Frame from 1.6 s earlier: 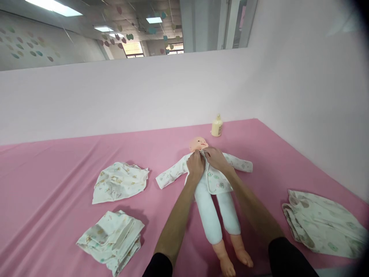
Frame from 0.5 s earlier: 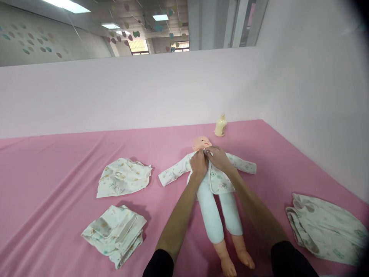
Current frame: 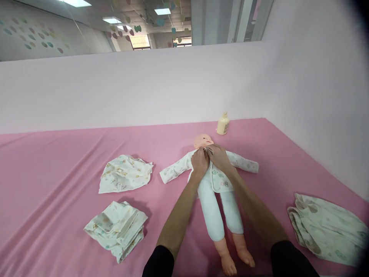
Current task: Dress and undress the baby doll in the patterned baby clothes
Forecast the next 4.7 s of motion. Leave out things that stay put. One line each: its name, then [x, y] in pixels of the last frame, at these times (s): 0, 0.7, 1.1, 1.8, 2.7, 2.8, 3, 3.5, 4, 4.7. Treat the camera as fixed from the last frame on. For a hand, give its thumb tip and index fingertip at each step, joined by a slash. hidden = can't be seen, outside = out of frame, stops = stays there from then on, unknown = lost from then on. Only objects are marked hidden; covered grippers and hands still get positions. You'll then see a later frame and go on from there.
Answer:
left hand: [204, 152]/[205, 153] [204, 151]/[205, 151] [204, 151]/[206, 153] [201, 151]/[201, 155] [202, 148]/[200, 153] [202, 149]/[200, 153] [202, 150]/[199, 153] [202, 149]/[202, 153] [203, 149]/[203, 153] [194, 158]/[190, 159]
right hand: [209, 150]/[204, 151] [210, 148]/[207, 147] [209, 148]/[204, 149] [208, 151]/[200, 153] [208, 155]/[200, 152] [208, 155]/[200, 152] [208, 155]/[200, 151] [208, 153]/[200, 148] [208, 154]/[202, 147] [217, 155]/[218, 157]

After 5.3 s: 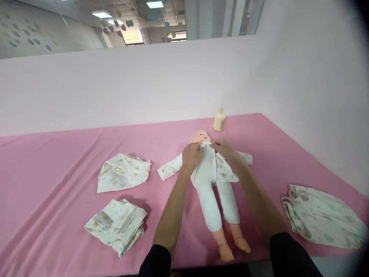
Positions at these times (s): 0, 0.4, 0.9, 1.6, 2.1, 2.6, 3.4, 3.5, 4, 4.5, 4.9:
white patterned baby shirt: [214, 162] [212, 162] [213, 161] [208, 162] [208, 162] [208, 162] [204, 162] [203, 160] [205, 159] [208, 160] [208, 156]
left hand: [199, 149]/[201, 153] [203, 148]/[204, 152] [204, 148]/[205, 153] [202, 146]/[201, 150] [201, 145]/[199, 151] [201, 145]/[201, 151] [195, 159]/[189, 162] [193, 159]/[187, 161] [198, 158]/[195, 164] [201, 159]/[201, 162] [205, 163]/[206, 164]
right hand: [210, 146]/[215, 150] [207, 147]/[212, 152] [208, 147]/[204, 149] [202, 145]/[201, 146] [203, 147]/[202, 151] [203, 150]/[201, 146] [212, 155]/[209, 149] [215, 153]/[212, 148] [216, 161]/[214, 157] [222, 167]/[224, 171] [218, 163]/[220, 169]

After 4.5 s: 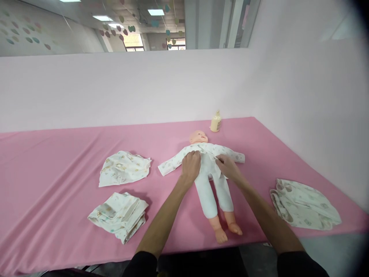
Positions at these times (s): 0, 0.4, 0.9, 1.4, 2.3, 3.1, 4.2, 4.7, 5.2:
left hand: [199, 155]/[199, 158] [202, 158]/[203, 160] [205, 162]/[207, 163] [205, 162]/[208, 162] [206, 158]/[207, 163] [205, 157]/[205, 164] [205, 156]/[203, 162] [205, 162]/[205, 166] [204, 175]/[205, 170]
right hand: [217, 162]/[219, 166] [214, 158]/[215, 163] [213, 158]/[215, 164] [212, 157]/[214, 164] [213, 162]/[207, 153] [210, 165]/[203, 158] [210, 165]/[205, 155] [209, 170]/[209, 157] [216, 176]/[210, 168]

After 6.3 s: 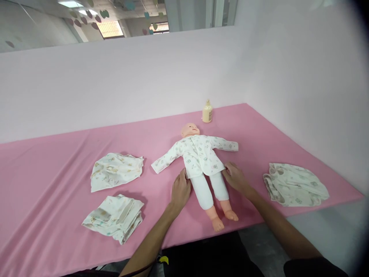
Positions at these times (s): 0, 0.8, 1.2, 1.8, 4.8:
white green-patterned baby pants: [295, 185] [295, 185] [295, 185] [295, 185] [253, 215]
left hand: [186, 179]/[188, 169] [189, 180]/[185, 172] [177, 188]/[177, 182] [131, 219]/[122, 214] unknown
right hand: [224, 168]/[224, 173] [223, 171]/[221, 166] [224, 172]/[222, 170] [224, 175]/[220, 173] [245, 183]/[241, 180]

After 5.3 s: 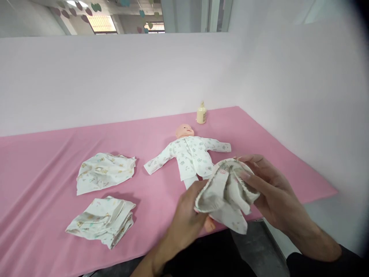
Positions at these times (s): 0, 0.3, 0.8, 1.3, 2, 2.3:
white green-patterned baby pants: [228, 193] [220, 199] [238, 192] [223, 187] [207, 195] [208, 199]
left hand: [216, 205]/[212, 183] [178, 182]/[180, 171] [154, 141]/[165, 150] [198, 158]/[192, 161] [206, 165]/[203, 162] [208, 171]/[205, 166]
right hand: [243, 171]/[237, 162] [257, 172]/[251, 166] [328, 140]/[322, 132] [257, 148]/[250, 143] [220, 189]/[208, 168] [217, 188]/[213, 174]

